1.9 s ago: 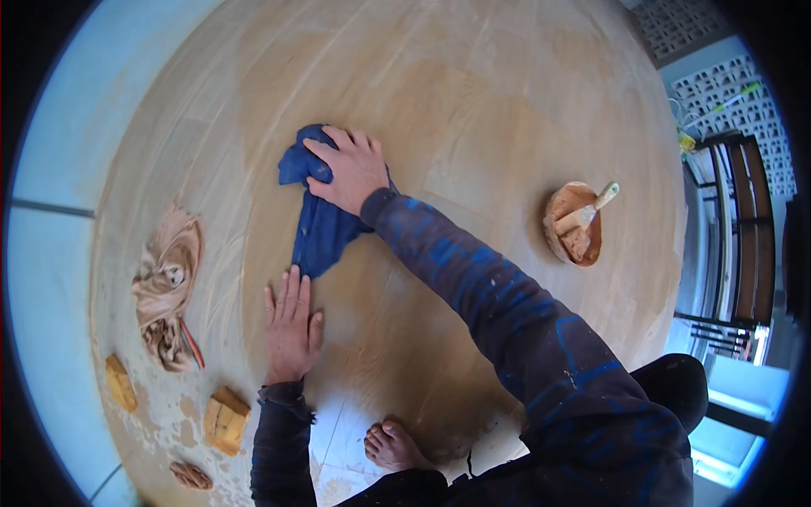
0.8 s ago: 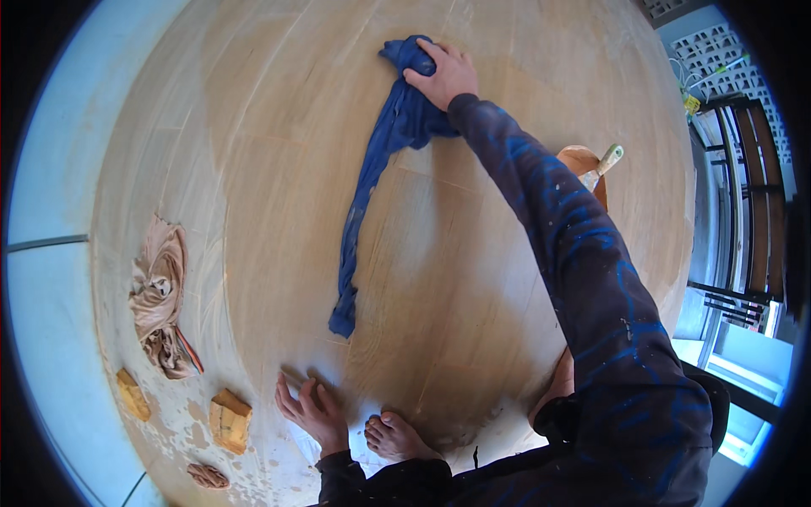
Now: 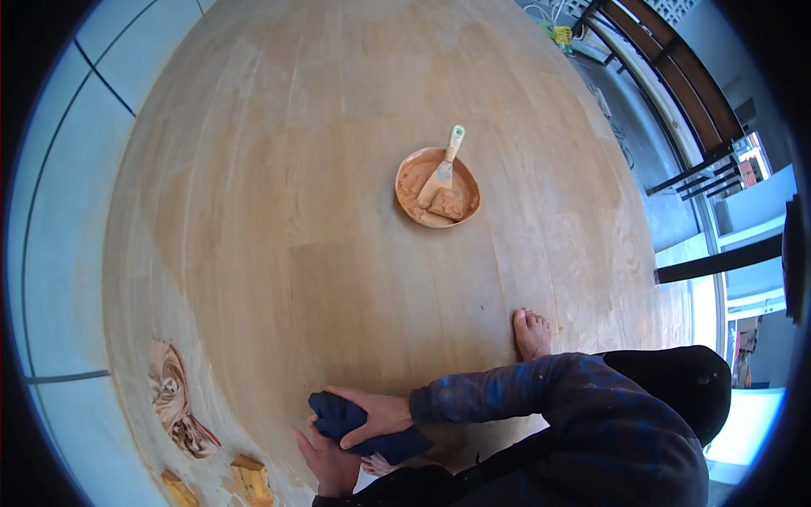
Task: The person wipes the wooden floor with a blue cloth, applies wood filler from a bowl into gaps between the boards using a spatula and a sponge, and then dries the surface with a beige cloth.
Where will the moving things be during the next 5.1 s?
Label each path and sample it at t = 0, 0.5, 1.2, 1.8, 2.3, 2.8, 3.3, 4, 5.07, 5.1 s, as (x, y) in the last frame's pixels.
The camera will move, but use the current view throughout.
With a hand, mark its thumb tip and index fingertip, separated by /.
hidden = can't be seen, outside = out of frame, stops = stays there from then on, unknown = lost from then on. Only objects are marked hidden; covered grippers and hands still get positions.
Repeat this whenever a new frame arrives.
blue cloth: (359, 426) (605, 244) (527, 190) (463, 67) (422, 66) (454, 125) (432, 44) (432, 48) (433, 59) (435, 52)
left hand: (293, 427)/(322, 403) (376, 285)/(378, 264) (358, 161)/(355, 141) (373, 172)/(368, 148) (375, 175)/(370, 151) (374, 151)/(370, 136) (383, 100)/(370, 84) stops
right hand: (344, 434)/(325, 390) (590, 245)/(572, 221) (524, 220)/(537, 186) (458, 79)/(473, 60) (431, 83)/(425, 63) (468, 148)/(462, 118) (436, 56)/(439, 41) (441, 61)/(441, 44) (440, 72)/(440, 55) (441, 62)/(442, 48)

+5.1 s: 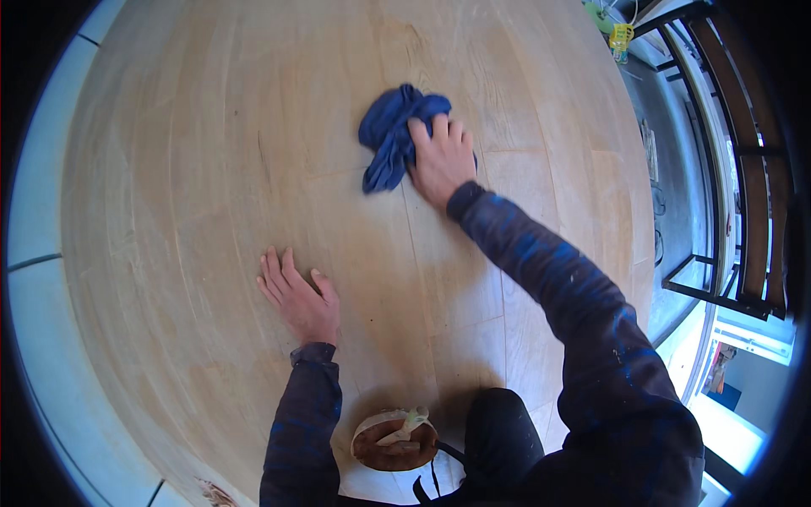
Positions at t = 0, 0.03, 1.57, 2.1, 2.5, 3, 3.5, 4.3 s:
blue cloth: (399, 131) (404, 111) (388, 72) (394, 56) (412, 2) (429, 33) (395, 31) (362, 145)
left hand: (312, 274)/(286, 249) (314, 272)/(288, 247) (316, 288)/(295, 263) (319, 297)/(301, 273) (325, 298)/(307, 274) (324, 298)/(306, 273) (322, 298)/(303, 274) (317, 294)/(299, 270)
right hand: (412, 159)/(413, 123) (415, 133)/(417, 101) (383, 100)/(398, 60) (415, 81)/(404, 46) (418, 29)/(426, 1) (430, 55)/(435, 23) (405, 59)/(401, 24) (380, 186)/(357, 135)

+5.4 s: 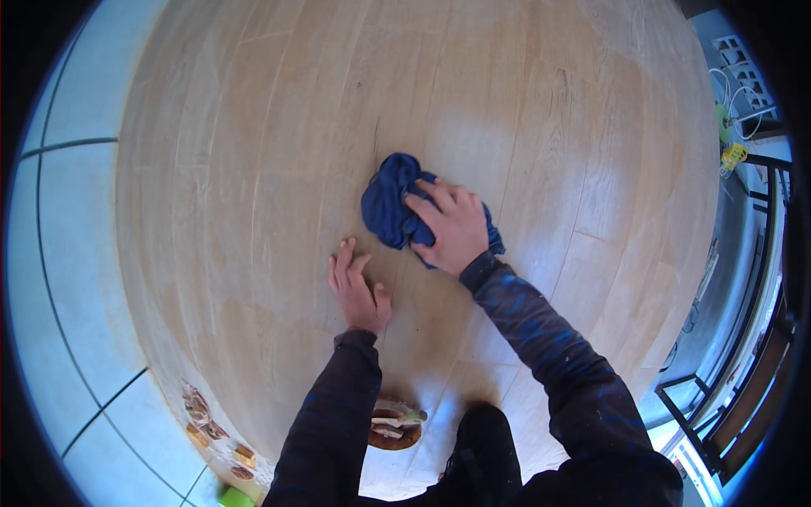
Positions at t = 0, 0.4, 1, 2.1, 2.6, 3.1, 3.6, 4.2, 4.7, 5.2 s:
blue cloth: (405, 205) (364, 347) (433, 427) (335, 487) (417, 505) (415, 498) (431, 500) (431, 500) (431, 500) outside
large yellow-orange sponge: (243, 455) (243, 455) (243, 455) (276, 450) (301, 460) (302, 466) (309, 477) (481, 436) (456, 462) (430, 492)
left hand: (376, 279)/(366, 252) (255, 417)/(259, 416) outside (269, 461)/(273, 451) (297, 468)/(300, 456) (296, 476)/(295, 465) (311, 491)/(306, 480) (323, 485)/(327, 477) (342, 490)/(347, 484) (345, 493)/(350, 489)
right hand: (419, 243)/(408, 196) (379, 366)/(361, 344) (429, 443)/(417, 428) (332, 505)/(331, 487) outside outside outside (479, 437)/(492, 432) (455, 464)/(454, 461) (424, 493)/(426, 492)

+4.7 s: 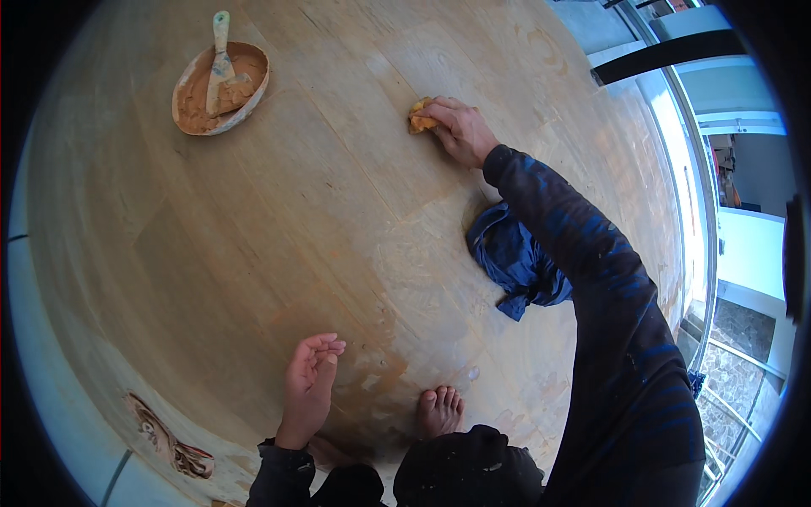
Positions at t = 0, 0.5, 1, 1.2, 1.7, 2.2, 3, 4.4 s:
blue cloth: (517, 257) (537, 309) (547, 390) stops
large yellow-orange sponge: (424, 115) (516, 266) (542, 350) (493, 213) (362, 61) (354, 47) (386, 222) (491, 276)
left hand: (332, 356)/(333, 337) (345, 362)/(348, 345) (318, 386)/(319, 370) (298, 392)/(298, 375) (279, 402)/(276, 387) (286, 405)/(284, 389) (310, 380)/(312, 362) (304, 362)/(305, 346)
right hand: (433, 127)/(417, 115) (497, 267)/(493, 258) (538, 321)/(541, 297) (498, 179)/(495, 155) (363, 50)/(376, 35) (358, 38)/(358, 38) (401, 232)/(382, 220) (486, 279)/(468, 271)

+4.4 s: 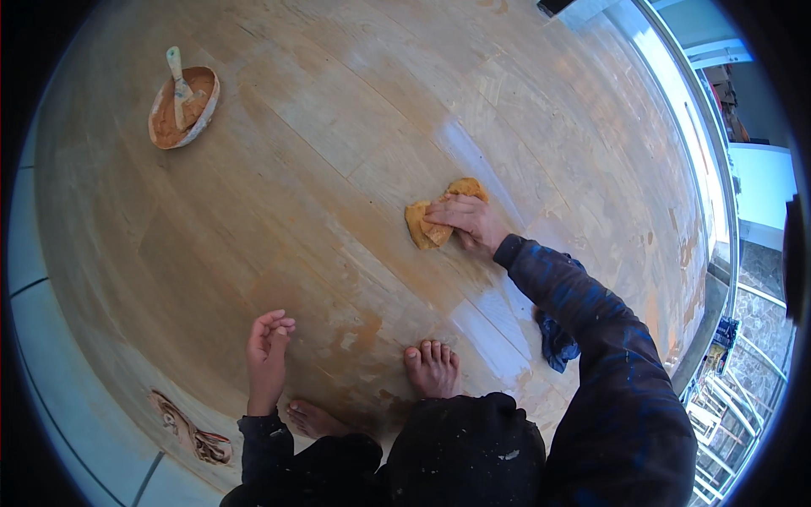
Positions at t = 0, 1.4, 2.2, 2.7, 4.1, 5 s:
large yellow-orange sponge: (441, 213) (399, 231) (262, 141) (403, 280) (365, 268) (215, 152)
right hand: (454, 224)/(429, 217) (412, 240)/(385, 236) (264, 136)/(246, 130) (416, 286)/(396, 282) (371, 279)/(356, 271) (210, 132)/(200, 119)

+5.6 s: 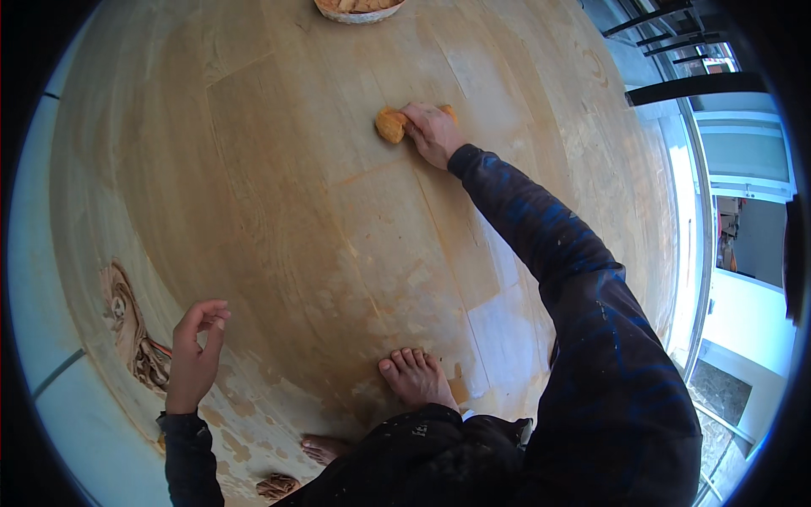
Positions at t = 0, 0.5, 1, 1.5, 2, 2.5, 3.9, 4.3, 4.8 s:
large yellow-orange sponge: (405, 123) (469, 349) (419, 100) (425, 169) (485, 379) (391, 98) (503, 344) (485, 296) (567, 103)
left hand: (218, 322)/(222, 307) (216, 338)/(220, 321) (214, 341)/(217, 325) (229, 317)/(234, 302) (213, 348)/(217, 332) (207, 343)/(210, 326) (259, 371)/(262, 358) (236, 405)/(232, 396) (264, 439)/(257, 431)
right hand: (405, 125)/(399, 116) (468, 352)/(460, 343) (430, 76)/(426, 62) (435, 180)/(431, 166) (493, 387)/(489, 376) (393, 99)/(386, 89) (517, 344)/(507, 316) (479, 297)/(504, 259) (575, 98)/(598, 94)

